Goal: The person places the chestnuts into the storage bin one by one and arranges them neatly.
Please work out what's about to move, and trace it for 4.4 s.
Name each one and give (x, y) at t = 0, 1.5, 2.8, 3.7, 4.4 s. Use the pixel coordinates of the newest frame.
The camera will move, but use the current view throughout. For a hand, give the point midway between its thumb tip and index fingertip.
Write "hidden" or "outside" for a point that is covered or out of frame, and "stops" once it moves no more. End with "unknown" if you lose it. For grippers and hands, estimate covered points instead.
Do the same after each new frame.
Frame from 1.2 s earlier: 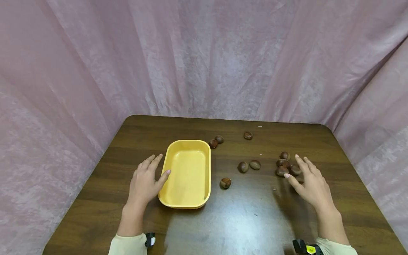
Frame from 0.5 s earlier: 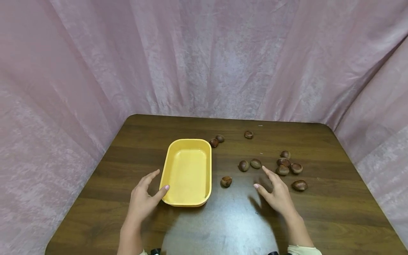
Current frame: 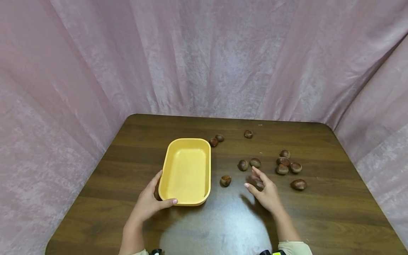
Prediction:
brown chestnut: (226, 181) (225, 180) (219, 160) (200, 152) (187, 148)
right hand: (247, 175) (224, 177) (217, 161) (198, 153) (185, 150)

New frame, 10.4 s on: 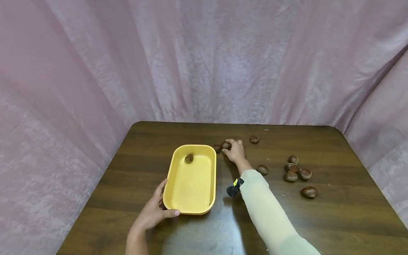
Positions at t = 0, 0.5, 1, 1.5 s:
brown chestnut: (226, 146) (227, 148) (226, 149) (218, 150)
right hand: (223, 144) (225, 147) (223, 147) (214, 150)

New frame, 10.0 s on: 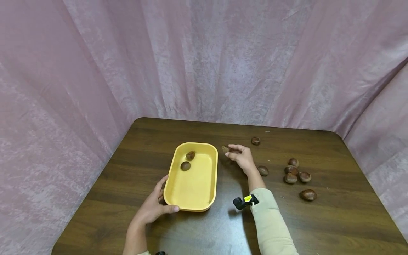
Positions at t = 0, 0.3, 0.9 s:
brown chestnut: (226, 149) (223, 151) (212, 154)
right hand: (225, 149) (223, 150) (213, 153)

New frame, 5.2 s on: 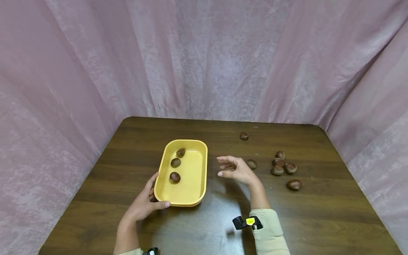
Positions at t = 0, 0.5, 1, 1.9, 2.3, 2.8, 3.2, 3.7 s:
brown chestnut: (251, 164) (251, 164) (251, 164) (251, 164) (250, 165) (251, 164) (245, 159) (229, 152)
right hand: (216, 166) (228, 165) (241, 159) (251, 158) (249, 161) (248, 164) (242, 159) (226, 153)

